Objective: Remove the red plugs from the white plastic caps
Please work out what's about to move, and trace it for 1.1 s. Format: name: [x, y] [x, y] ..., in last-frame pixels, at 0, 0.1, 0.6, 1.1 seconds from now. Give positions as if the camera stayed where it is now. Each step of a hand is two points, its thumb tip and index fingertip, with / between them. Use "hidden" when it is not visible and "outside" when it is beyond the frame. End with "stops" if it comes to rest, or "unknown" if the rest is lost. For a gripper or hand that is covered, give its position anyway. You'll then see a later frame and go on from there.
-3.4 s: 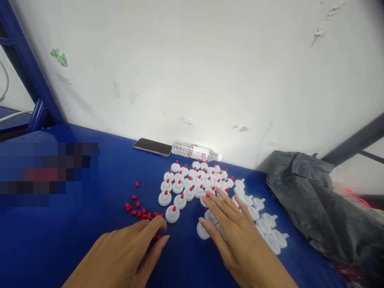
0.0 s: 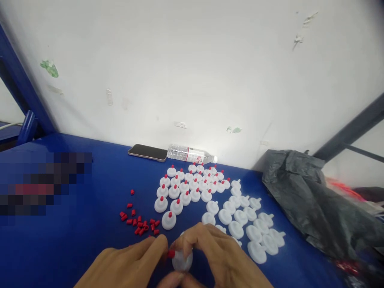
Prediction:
white plastic cap: [182, 259] [180, 270] [234, 191] [236, 199]
right hand: [177, 267]/[180, 262] [172, 275]/[180, 274] [232, 195]/[224, 189] [221, 197]/[217, 194]

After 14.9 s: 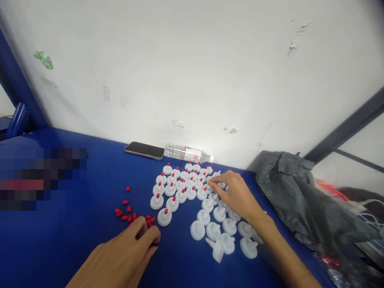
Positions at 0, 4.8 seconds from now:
right hand: [210, 181]/[208, 185] [203, 193]/[194, 183]

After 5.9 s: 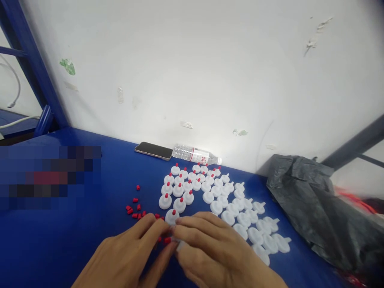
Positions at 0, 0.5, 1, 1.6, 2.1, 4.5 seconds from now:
white plastic cap: [176, 239] [213, 190] hidden hidden hidden hidden
right hand: [179, 250]/[171, 252] [213, 194]/[204, 188] [206, 200]/[194, 187] [204, 205]/[192, 190] [199, 210]/[182, 196] [172, 244]/[164, 222]

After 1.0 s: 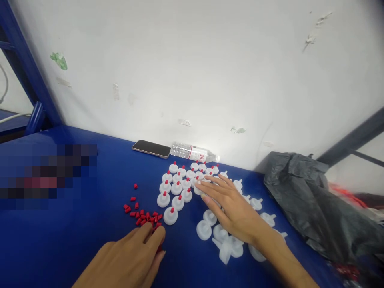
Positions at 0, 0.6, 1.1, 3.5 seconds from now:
left hand: [149, 244]/[162, 248] [150, 239]/[164, 243] [150, 231]/[162, 240] [144, 234]/[159, 233]
right hand: [205, 198]/[193, 185] [203, 203]/[191, 188] [198, 208]/[181, 194] [172, 243]/[163, 221]

